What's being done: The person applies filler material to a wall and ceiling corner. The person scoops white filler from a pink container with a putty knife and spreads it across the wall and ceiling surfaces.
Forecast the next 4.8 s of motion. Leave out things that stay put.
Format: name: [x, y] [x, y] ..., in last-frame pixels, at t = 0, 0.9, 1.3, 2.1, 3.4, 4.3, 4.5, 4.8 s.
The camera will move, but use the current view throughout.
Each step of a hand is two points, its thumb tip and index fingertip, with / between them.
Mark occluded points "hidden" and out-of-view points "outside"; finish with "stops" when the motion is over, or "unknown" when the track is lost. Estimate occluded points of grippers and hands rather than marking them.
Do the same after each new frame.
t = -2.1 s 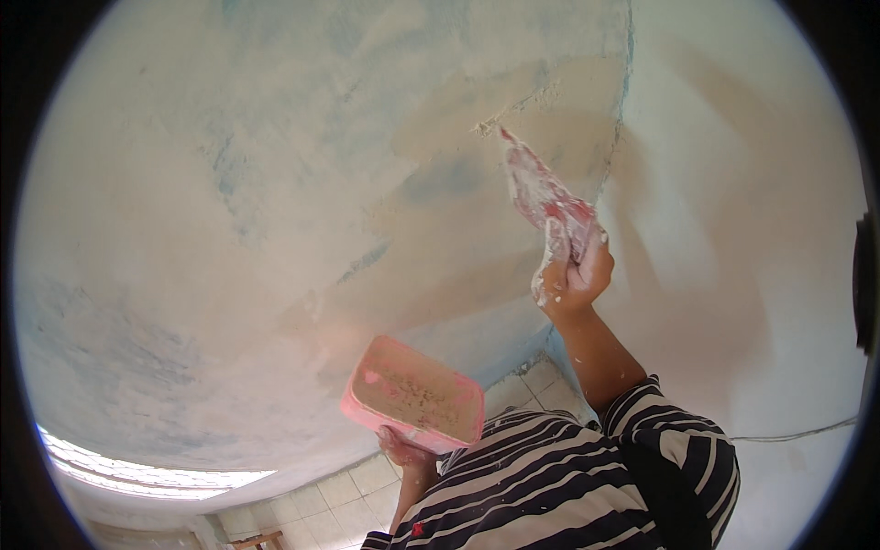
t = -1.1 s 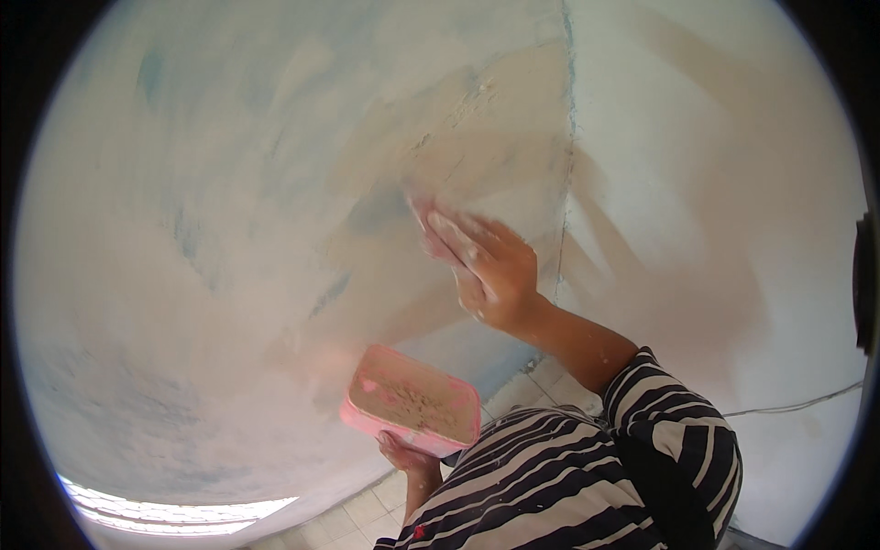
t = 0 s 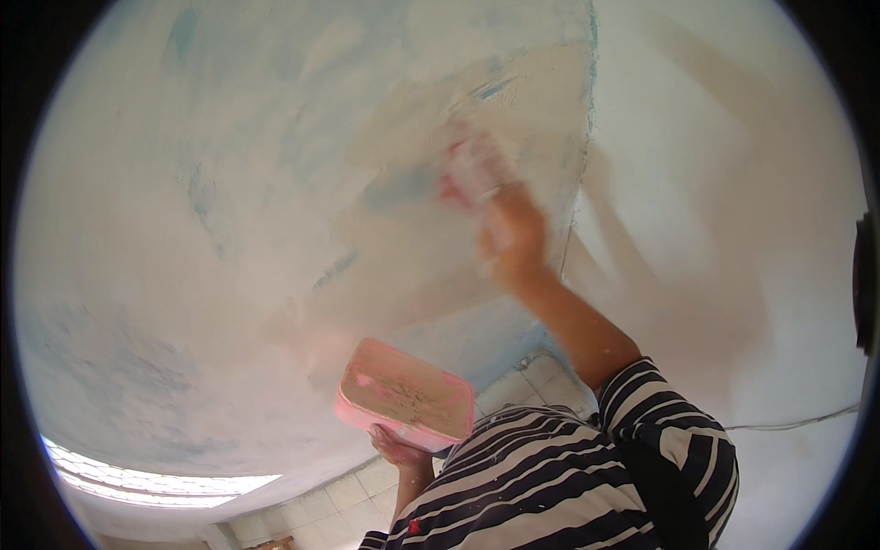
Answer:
red putty knife: [470, 168] [397, 267] [444, 181] [458, 133] [505, 115] [545, 119] [429, 229] [445, 130]
right hand: [474, 225]/[454, 184] [429, 288]/[385, 276] [466, 220]/[452, 194] [469, 176]/[467, 149] [504, 162]/[512, 144] [533, 158]/[538, 128] [473, 230]/[453, 211] [464, 189]/[463, 153]

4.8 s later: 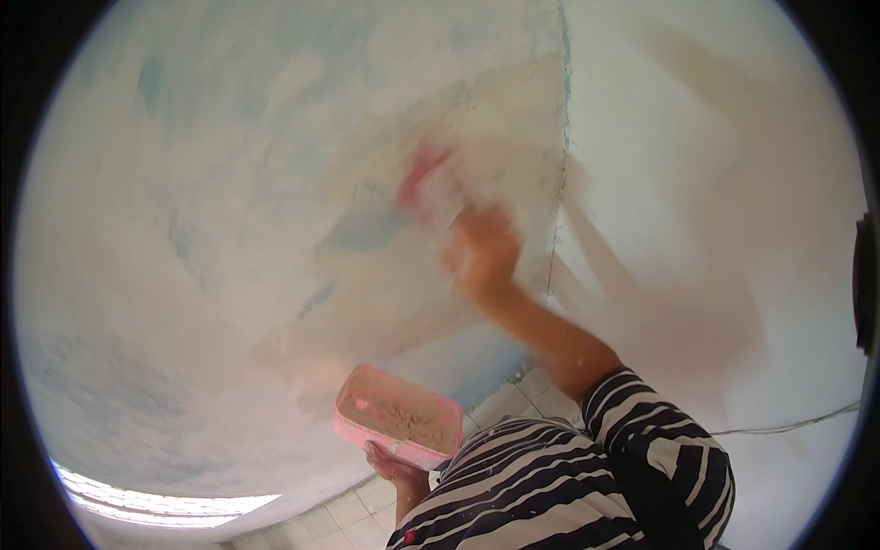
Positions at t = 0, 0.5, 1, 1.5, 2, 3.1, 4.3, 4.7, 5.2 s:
pink plastic container: [397, 417] [398, 422] [396, 422] [399, 423] [399, 425] [392, 430] [410, 417] [398, 427] [370, 429]
red putty knife: [432, 183] [393, 289] [507, 251] [558, 200] [571, 158] [436, 298] [527, 390] [464, 399] [438, 448]
left hand: [364, 448]/[371, 416] [367, 449]/[376, 420] [364, 446]/[373, 419] [366, 448]/[376, 420] [366, 449]/[374, 423] [361, 454]/[366, 429] [359, 420]/[382, 397] [361, 416]/[379, 392] [338, 426]/[349, 397]
right hand: [451, 237]/[449, 206] [434, 292]/[413, 266] [503, 250]/[496, 239] [545, 210]/[533, 183] [549, 189]/[550, 160] [436, 309]/[426, 283] [546, 407]/[528, 394] [496, 398]/[462, 354] [456, 446]/[415, 417]

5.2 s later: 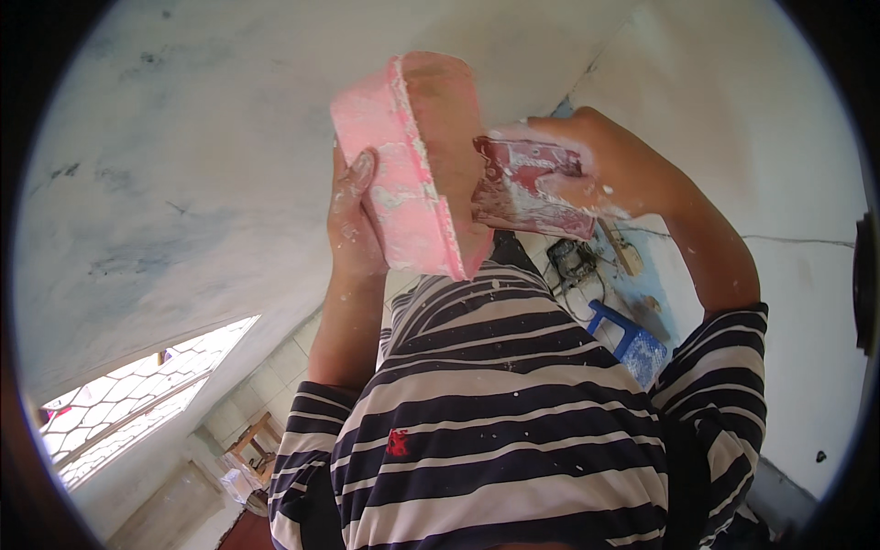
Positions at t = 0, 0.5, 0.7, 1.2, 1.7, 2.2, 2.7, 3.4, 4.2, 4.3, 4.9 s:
pink plastic container: [415, 165] [401, 167] [398, 173] [411, 170] [415, 169] [396, 171] [418, 166] [519, 112] [554, 86] [552, 87] [552, 98]
red putty knife: [533, 186] [500, 199] [497, 158] [460, 126] [467, 148] [461, 181] [498, 216] [602, 136] [672, 29] outside outside
left hand: [369, 156]/[378, 123] [349, 174]/[369, 129] [347, 183]/[369, 134] [369, 168]/[369, 116] [373, 169]/[376, 120] [354, 180]/[358, 126] [378, 171]/[387, 128] [491, 87]/[502, 81] [516, 70]/[519, 62] [515, 73]/[515, 61] [520, 86]/[517, 80]
right hand: [563, 182]/[501, 137] [519, 180]/[461, 138] [527, 154]/[474, 106] [492, 137]/[436, 99] [497, 156]/[445, 121] [490, 192]/[438, 159] [504, 202]/[461, 168] [629, 115]/[599, 84] [688, 33]/[674, 14] [695, 5]/outside unknown

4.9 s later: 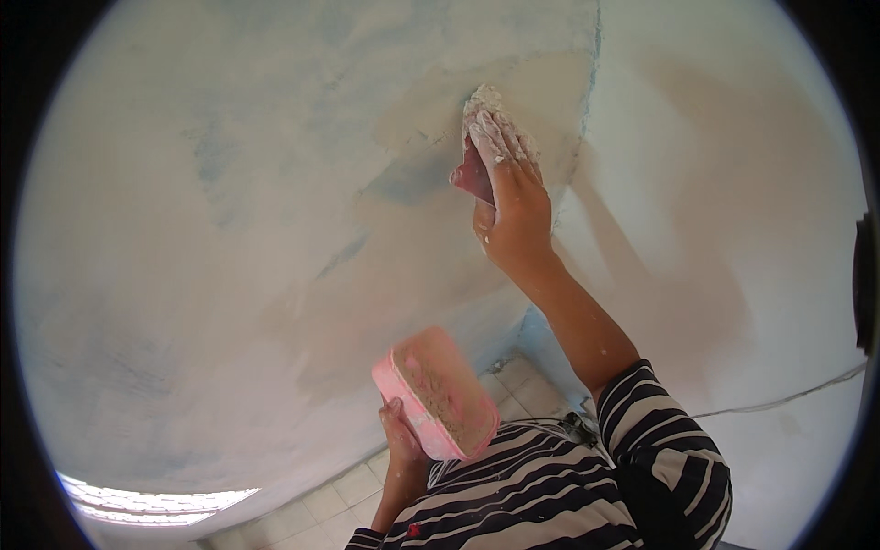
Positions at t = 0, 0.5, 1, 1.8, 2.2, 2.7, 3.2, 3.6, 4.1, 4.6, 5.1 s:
pink plastic container: [436, 393] [452, 401] [457, 400] [456, 401] [453, 401] [453, 396] [452, 402] stops
red putty knife: [477, 159] [482, 177] [467, 179] [505, 148] [486, 162] [497, 161] [490, 137] [511, 141] [467, 175] [569, 164] [480, 128]
left hand: [394, 399]/[409, 375] [417, 402]/[424, 372] [424, 399]/[429, 371] [427, 397]/[430, 371] [423, 395]/[428, 371] [421, 397]/[424, 374] [421, 396]/[427, 373] [413, 397]/[420, 374] [410, 398]/[417, 374] [403, 403]/[415, 376] [412, 400]/[421, 378]
right hand: [488, 193]/[483, 129] [507, 210]/[471, 164] [501, 202]/[468, 160] [528, 160]/[494, 144] [518, 188]/[475, 152] [514, 186]/[497, 145] [511, 163]/[488, 123] [525, 160]/[509, 124] [489, 203]/[480, 184] [518, 148]/[520, 141] [495, 145]/[493, 138]

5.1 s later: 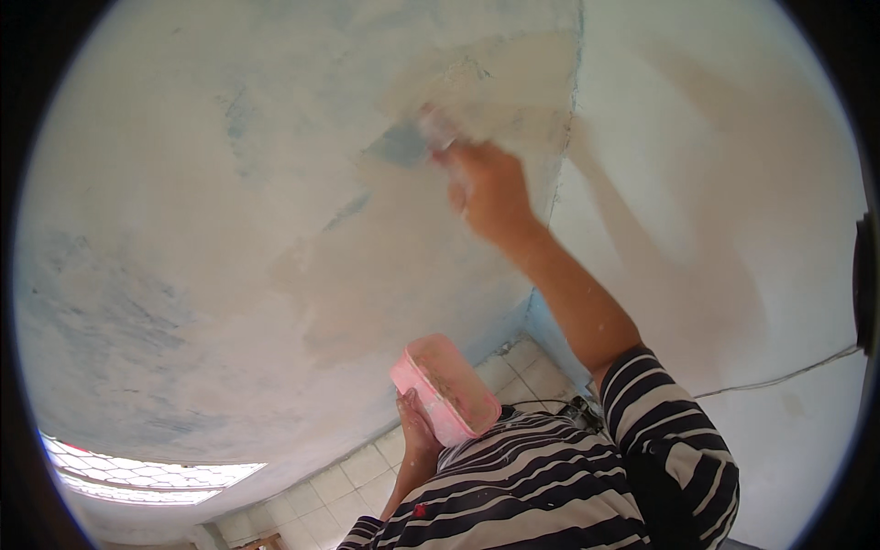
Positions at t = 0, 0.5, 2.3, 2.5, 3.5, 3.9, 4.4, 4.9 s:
red putty knife: [440, 135] [462, 165] [367, 175] [577, 86] [578, 75] [568, 102] [549, 83] [553, 83]
right hand: [454, 148]/[452, 142] [457, 175]/[450, 180] [401, 211]/[387, 185] [530, 107]/[526, 85] [550, 81]/[550, 67] [543, 102]/[539, 103] [540, 91]/[534, 65] [547, 91]/[535, 68]

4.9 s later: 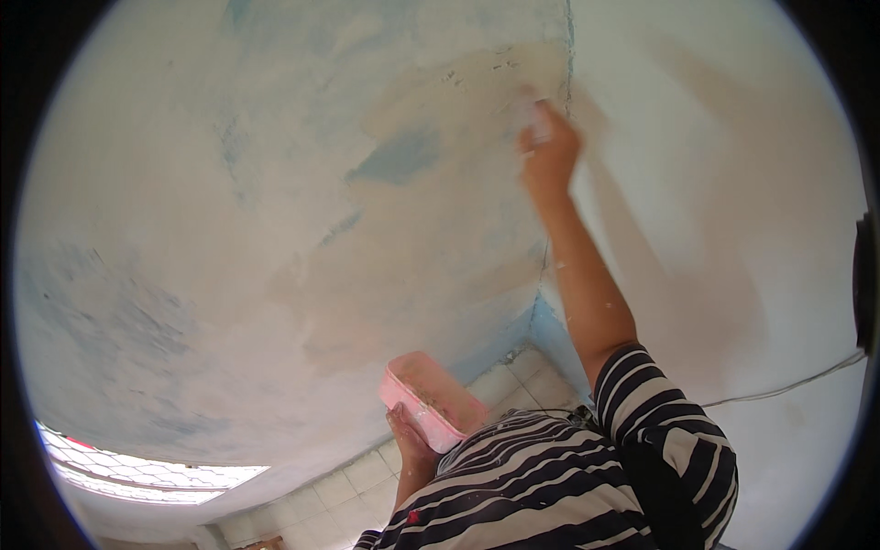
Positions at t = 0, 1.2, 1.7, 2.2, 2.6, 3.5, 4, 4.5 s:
red putty knife: [536, 117] [389, 234] [500, 185] [572, 130] [556, 134] [521, 181] [576, 152] [618, 144]
right hand: [531, 124]/[518, 102] [405, 252]/[388, 234] [480, 185]/[478, 167] [545, 146]/[551, 125] [515, 155]/[515, 131] [504, 180]/[503, 175] [562, 166]/[565, 166] [611, 162]/[608, 160]

